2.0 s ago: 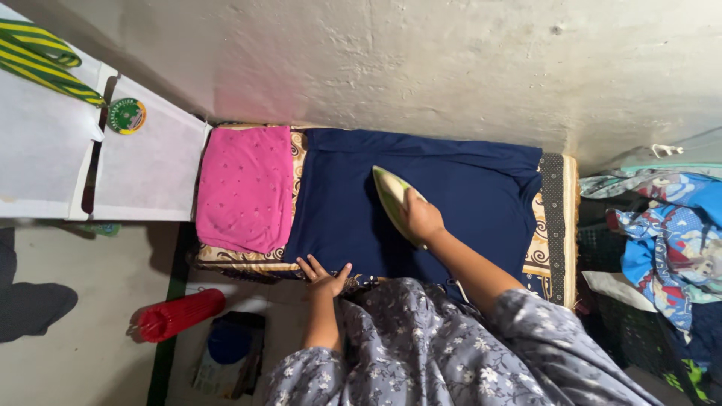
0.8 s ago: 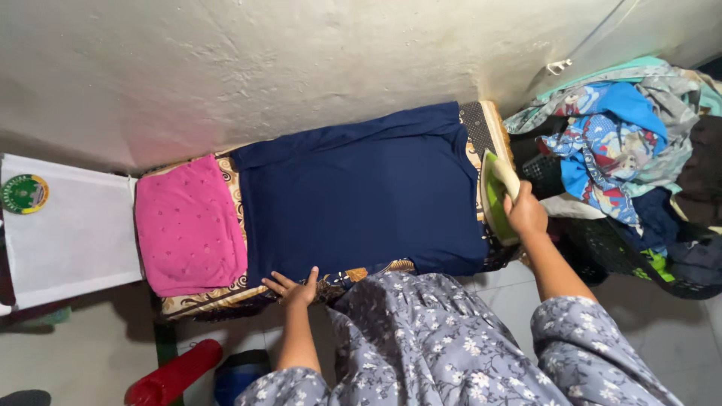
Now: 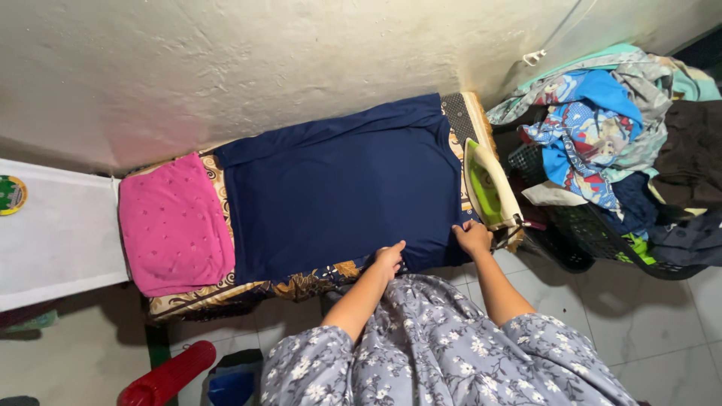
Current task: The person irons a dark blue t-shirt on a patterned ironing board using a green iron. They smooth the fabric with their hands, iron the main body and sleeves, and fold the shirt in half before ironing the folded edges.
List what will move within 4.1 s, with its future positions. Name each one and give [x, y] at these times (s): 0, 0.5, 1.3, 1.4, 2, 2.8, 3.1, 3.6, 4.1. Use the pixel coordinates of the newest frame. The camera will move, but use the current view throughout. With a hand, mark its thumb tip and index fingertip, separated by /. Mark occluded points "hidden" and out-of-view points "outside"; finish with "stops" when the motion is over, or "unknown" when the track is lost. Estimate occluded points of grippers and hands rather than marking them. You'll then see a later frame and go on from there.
green and white iron: [490, 186] [490, 186] [490, 186] [490, 186] [478, 193] [434, 218] [433, 212] [423, 223] [408, 229]
dark blue t-shirt: [347, 194] [341, 180] [340, 181] [341, 180] [331, 185] stops
left hand: [406, 237]/[402, 246] [379, 199]/[365, 193] [403, 228]/[398, 226] [403, 227]/[397, 223] [318, 266]/[291, 246] [317, 268]/[280, 252] stops
right hand: [451, 225]/[463, 229] [442, 176]/[450, 161] [442, 214]/[445, 214] [445, 218]/[453, 213] [477, 192]/[490, 181] [440, 221]/[452, 208] [438, 217]/[451, 204] [432, 227]/[440, 210] [420, 234]/[426, 217]

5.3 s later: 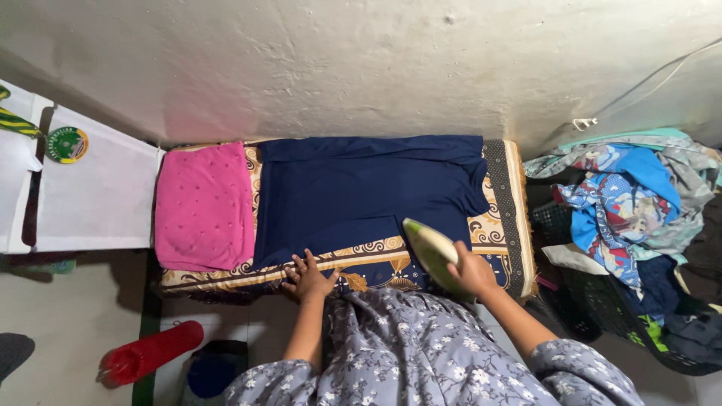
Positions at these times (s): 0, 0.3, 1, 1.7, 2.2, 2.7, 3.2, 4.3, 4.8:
green and white iron: [435, 256] [447, 228] [459, 235] [461, 218] [448, 214] [432, 215] [423, 220] [442, 230] [452, 240]
right hand: [449, 265]/[456, 250] [451, 234]/[465, 222] [466, 240]/[482, 231] [466, 223]/[483, 217] [453, 221]/[468, 214] [438, 222]/[450, 212] [427, 226]/[439, 213] [446, 235]/[460, 223] [459, 243]/[475, 234]

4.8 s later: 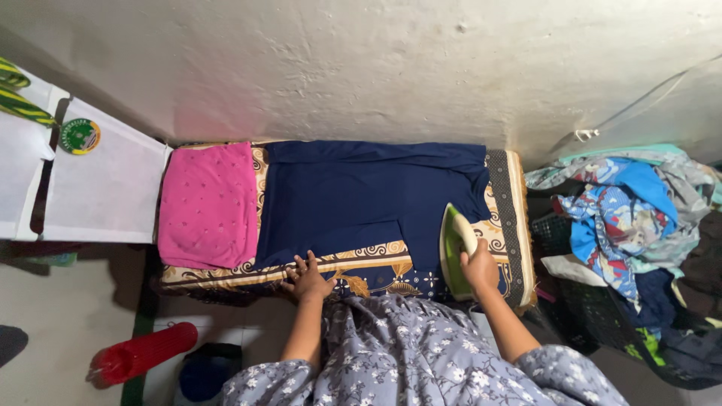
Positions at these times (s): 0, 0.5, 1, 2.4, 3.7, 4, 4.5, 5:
green and white iron: [457, 248] [447, 243] [427, 251] [464, 238] [502, 266] stops
left hand: [336, 281]/[308, 250] [336, 281]/[308, 250] [335, 281]/[308, 250] [335, 282]/[308, 250] [283, 255]/[275, 229] [281, 259]/[277, 253] [297, 282]/[286, 256] [262, 266]/[264, 251]
right hand: [464, 252]/[480, 244] [457, 245]/[473, 236] [437, 252]/[449, 240] [466, 242]/[482, 235] [459, 252]/[462, 260] [498, 289]/[496, 290] [517, 296]/[510, 282] [528, 274]/[528, 272]

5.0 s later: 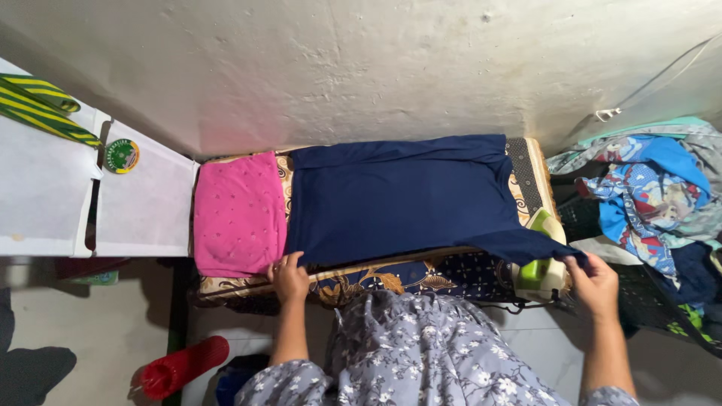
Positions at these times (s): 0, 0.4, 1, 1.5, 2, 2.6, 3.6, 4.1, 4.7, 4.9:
dark blue t-shirt: [404, 200] [406, 228] [411, 209] [406, 208] [410, 211] [406, 215] [400, 222] [405, 219] stops
left hand: [299, 268]/[300, 253] [292, 313]/[299, 303] [299, 208]/[298, 206] [312, 233]/[301, 235] [292, 248]/[293, 245] [311, 253]/[294, 249] [342, 249]/[333, 243] [349, 240]/[354, 239] [463, 231]/[451, 223] [462, 232]/[449, 227]
right hand: [569, 258]/[569, 255] [579, 340]/[580, 345] [541, 183]/[560, 171] [496, 236]/[514, 235] [529, 242]/[541, 228] [515, 263]/[518, 249] [464, 207]/[466, 199] [481, 240]/[474, 235] [520, 234]/[535, 225] [507, 228]/[519, 224]

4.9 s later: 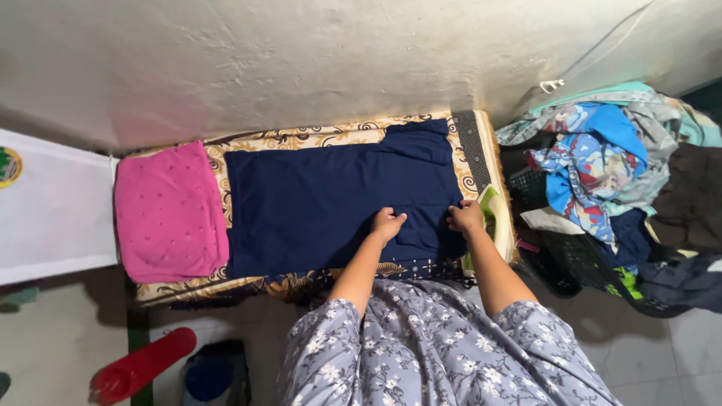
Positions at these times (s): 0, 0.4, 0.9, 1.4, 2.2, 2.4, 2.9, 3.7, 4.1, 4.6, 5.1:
green and white iron: [494, 223] [494, 223] [494, 223] [486, 231] [438, 225] [440, 233] [427, 231] [395, 255] [318, 238] [299, 237] [279, 251]
dark blue t-shirt: [345, 205] [336, 209] [342, 209] [340, 214] [340, 214] [340, 214] [340, 214] [340, 214] [340, 207] [331, 201] [339, 203]
left hand: [406, 214]/[394, 209] [396, 228]/[380, 205] [397, 237]/[383, 210] [308, 260]/[291, 241] [283, 270]/[262, 241] [283, 269]/[262, 239] [282, 270]/[261, 238] [255, 247]/[241, 231] [243, 239]/[231, 235] [244, 263]/[228, 255] [248, 264]/[236, 266]
right hand: [448, 206]/[459, 200] [443, 202]/[451, 188] [417, 257]/[426, 229] [491, 231]/[508, 222] [443, 227]/[458, 216] [448, 236]/[463, 221] [437, 233]/[448, 218] [416, 263]/[414, 241] [342, 235]/[336, 222] [327, 231]/[324, 221] [310, 248]/[302, 236]

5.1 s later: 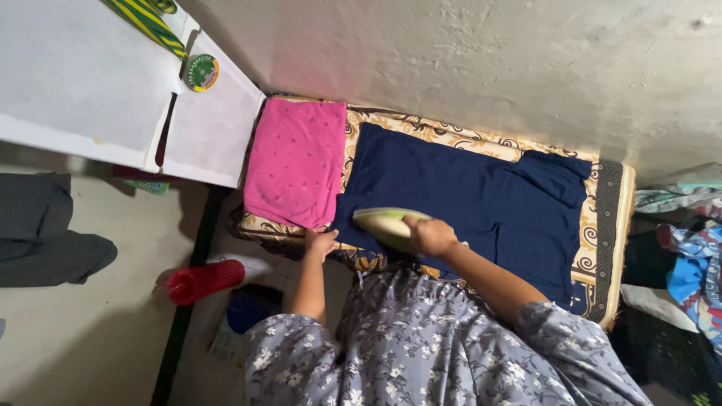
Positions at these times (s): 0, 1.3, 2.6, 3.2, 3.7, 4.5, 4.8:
green and white iron: [394, 228] [455, 249] [609, 279] stops
dark blue t-shirt: [463, 206] [463, 212] [456, 200] [465, 217] [458, 239] [458, 239] [447, 240]
left hand: [340, 226]/[327, 223] [327, 225]/[315, 220] [372, 131]/[355, 115] [350, 161]/[349, 154] [351, 211]/[354, 195] [511, 272]/[518, 256] [504, 245]/[496, 238]
right hand: [410, 236]/[406, 222] [471, 268]/[478, 247] [556, 169]/[567, 148] [611, 233]/[615, 226] [543, 314]/[544, 303] [564, 270]/[566, 263] [559, 241]/[583, 226]

